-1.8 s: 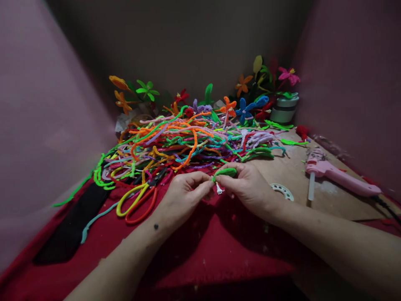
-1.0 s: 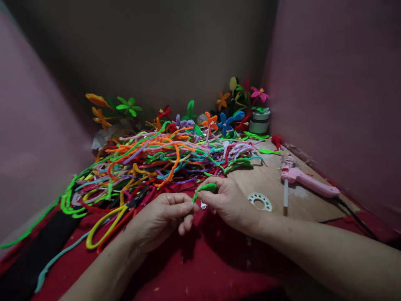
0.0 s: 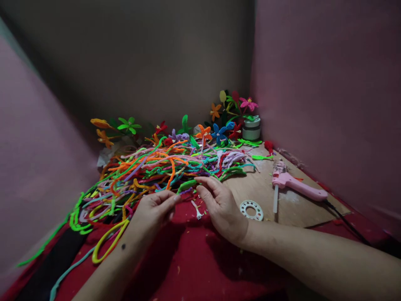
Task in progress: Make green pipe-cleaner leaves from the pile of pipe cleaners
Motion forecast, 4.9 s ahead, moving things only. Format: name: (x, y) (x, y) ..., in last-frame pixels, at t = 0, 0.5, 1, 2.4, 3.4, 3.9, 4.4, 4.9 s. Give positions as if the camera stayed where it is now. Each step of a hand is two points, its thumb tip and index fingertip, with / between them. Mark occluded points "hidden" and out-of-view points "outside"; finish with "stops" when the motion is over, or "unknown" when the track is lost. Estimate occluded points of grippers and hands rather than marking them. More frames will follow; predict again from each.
green pipe-cleaner leaf: (187, 186) (230, 166) (230, 166) hidden hidden hidden hidden hidden
left hand: (184, 197)/(180, 208) (221, 168)/(219, 179) (204, 174)/(204, 179) (173, 198)/(179, 193) (162, 195)/(159, 181) (121, 180)/(128, 180) (100, 174)/(102, 174) outside
right hand: (198, 192)/(190, 185) (185, 236)/(181, 240) (183, 241)/(181, 246) (187, 238)/(182, 248) unknown

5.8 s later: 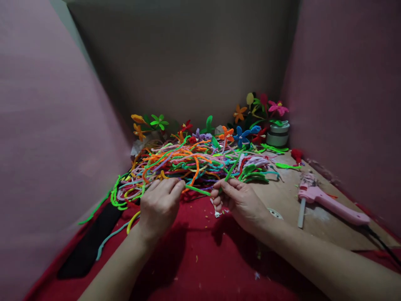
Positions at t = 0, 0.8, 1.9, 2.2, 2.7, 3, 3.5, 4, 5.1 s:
green pipe cleaner: (202, 191) (216, 187) (213, 200) (215, 203) (218, 212) (206, 201) (217, 201) (217, 188) (220, 202)
left hand: (180, 189)/(185, 186) (205, 201)/(211, 192) (204, 214)/(215, 203) (211, 216)/(218, 215) (203, 233)/(207, 237) (174, 219)/(173, 227) (193, 235)/(186, 246) (195, 221)/(193, 232) (198, 229)/(199, 242)
right hand: (222, 182)/(218, 187) (222, 182)/(221, 181) (225, 186)/(227, 195) (224, 190)/(225, 198) (225, 187)/(231, 193) (230, 177)/(233, 184) (234, 175)/(238, 181) (227, 178)/(221, 170) (224, 188)/(225, 194)

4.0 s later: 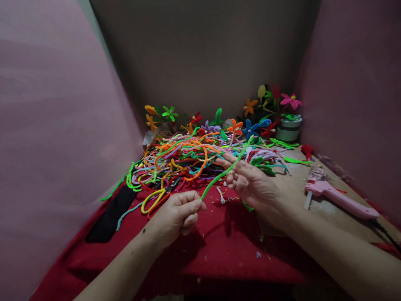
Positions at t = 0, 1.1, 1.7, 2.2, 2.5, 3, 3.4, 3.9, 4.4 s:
green pipe cleaner: (224, 173) (228, 184) (226, 180) (213, 183) (213, 184) (206, 177) (208, 175) (225, 178) (227, 178)
left hand: (203, 201)/(201, 211) (207, 207)/(207, 217) (201, 210)/(192, 224) (174, 208)/(163, 221) (171, 205)/(161, 218) (181, 188)/(178, 178) (206, 176)/(208, 172) (225, 175)/(224, 178) (226, 174)/(224, 182)
right hand: (235, 164)/(229, 158) (232, 173)/(232, 178) (238, 163)/(239, 165) (247, 154)/(247, 154) (249, 152)/(245, 153) (245, 158)/(244, 156) (233, 167)/(228, 162) (227, 176)/(223, 169) (224, 193)/(222, 191)

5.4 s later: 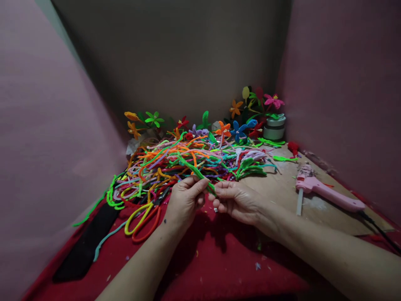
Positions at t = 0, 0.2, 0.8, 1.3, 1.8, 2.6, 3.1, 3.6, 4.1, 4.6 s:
green pipe cleaner: (201, 176) (202, 176) (205, 179) (205, 182) (206, 183) (209, 182) (212, 181) (211, 184) (218, 204) (208, 202)
left hand: (208, 180)/(205, 189) (210, 180)/(208, 186) (213, 183)/(204, 193) (211, 183)/(202, 191) (213, 185)/(203, 194) (214, 186)/(206, 195) (213, 187)/(211, 189) (211, 188)/(216, 182) (210, 201)/(216, 198) (213, 200)/(207, 206)
right hand: (214, 193)/(215, 190) (214, 193)/(218, 191) (211, 195)/(214, 201) (214, 195)/(213, 200) (213, 197)/(216, 200) (214, 196)/(217, 200) (216, 191)/(220, 196) (216, 194)/(219, 197) (217, 200)/(219, 203) (220, 203)/(215, 208)

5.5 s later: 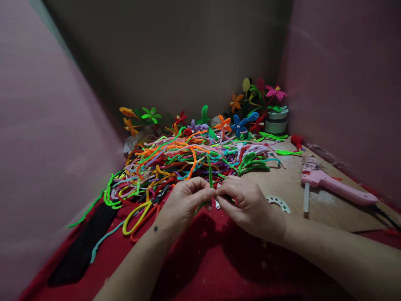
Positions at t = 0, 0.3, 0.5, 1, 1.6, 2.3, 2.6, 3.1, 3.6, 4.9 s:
green pipe cleaner: (211, 187) (211, 186) (215, 186) (213, 190) (215, 194) (218, 197) (217, 192) (216, 190) (216, 200) (219, 184)
left hand: (217, 191)/(210, 198) (208, 184)/(209, 189) (204, 192)/(214, 188) (203, 193)/(206, 202) (212, 193)/(213, 202) (212, 185)/(213, 190) (211, 185)/(211, 191) (212, 181)/(213, 187) (213, 184)/(212, 193) (224, 193)/(219, 204)
right hand: (219, 196)/(217, 204) (216, 192)/(218, 197) (218, 193)/(219, 199) (219, 193)/(215, 199) (219, 196)/(218, 201) (210, 198)/(213, 206) (211, 199)/(217, 206) (213, 199)/(221, 211) (213, 194)/(216, 208) (221, 180)/(223, 183)

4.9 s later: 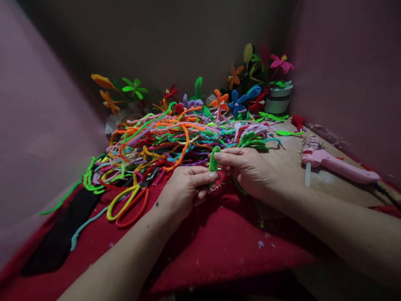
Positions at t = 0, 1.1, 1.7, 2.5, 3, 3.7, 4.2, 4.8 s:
green pipe cleaner: (214, 164) (222, 160) (222, 163) (219, 163) (218, 164) (214, 167) (215, 167) (213, 173)
left hand: (219, 174)/(213, 186) (211, 169)/(214, 165) (218, 179)/(225, 178) (212, 180)/(219, 182) (214, 187)/(224, 180) (219, 179)/(207, 176) (218, 179)/(212, 175) (210, 182)/(214, 164)
right hand: (216, 159)/(219, 163) (219, 156)/(226, 157) (216, 165)/(223, 167) (216, 169)/(225, 177) (212, 172)/(223, 178) (209, 174)/(217, 181) (212, 168)/(215, 172) (211, 173)/(213, 172)

